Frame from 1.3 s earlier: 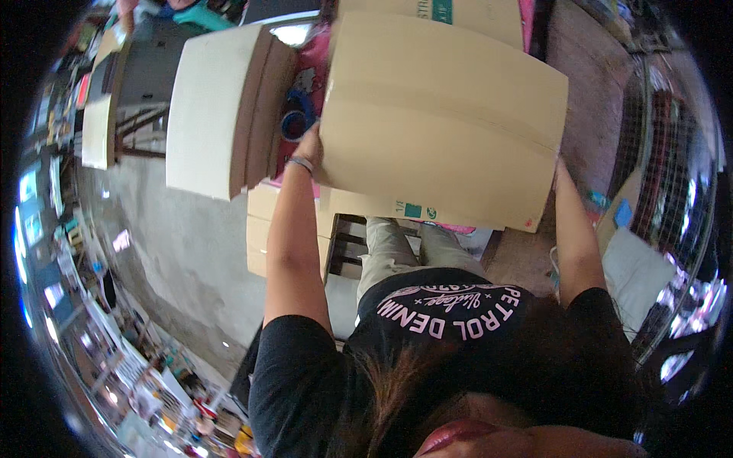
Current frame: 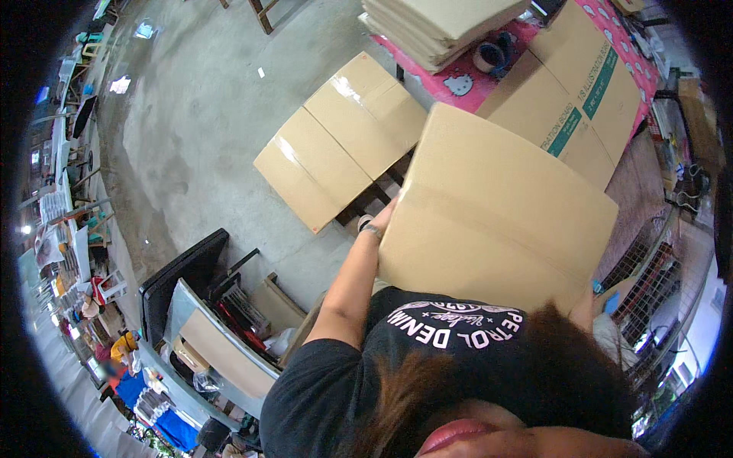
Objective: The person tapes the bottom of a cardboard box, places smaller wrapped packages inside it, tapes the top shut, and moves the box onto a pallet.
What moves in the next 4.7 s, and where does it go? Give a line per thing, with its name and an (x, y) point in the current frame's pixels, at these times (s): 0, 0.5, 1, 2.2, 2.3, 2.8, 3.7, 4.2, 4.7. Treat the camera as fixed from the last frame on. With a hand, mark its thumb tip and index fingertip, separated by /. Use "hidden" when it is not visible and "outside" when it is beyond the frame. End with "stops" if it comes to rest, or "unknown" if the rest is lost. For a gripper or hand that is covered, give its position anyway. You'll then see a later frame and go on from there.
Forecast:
large taped cardboard box: (495, 223) (364, 229) (344, 159) (376, 119) (377, 119) (371, 113) (370, 122) (370, 116) (375, 111)
left hand: (403, 194)/(416, 206) (309, 278)/(324, 280) (364, 238)/(378, 237) (360, 171)/(359, 180) (354, 153)/(348, 161) (348, 137)/(329, 140) (302, 90)/(290, 90) (346, 143)/(338, 146) (377, 169)/(372, 176)
right hand: (601, 244)/(589, 239) (455, 168)/(444, 171) (342, 86)/(346, 93) (446, 131)/(451, 137) (446, 128)/(445, 131) (442, 113)/(437, 117) (438, 116)/(440, 118) (442, 114)/(440, 114) (441, 107)/(439, 107)

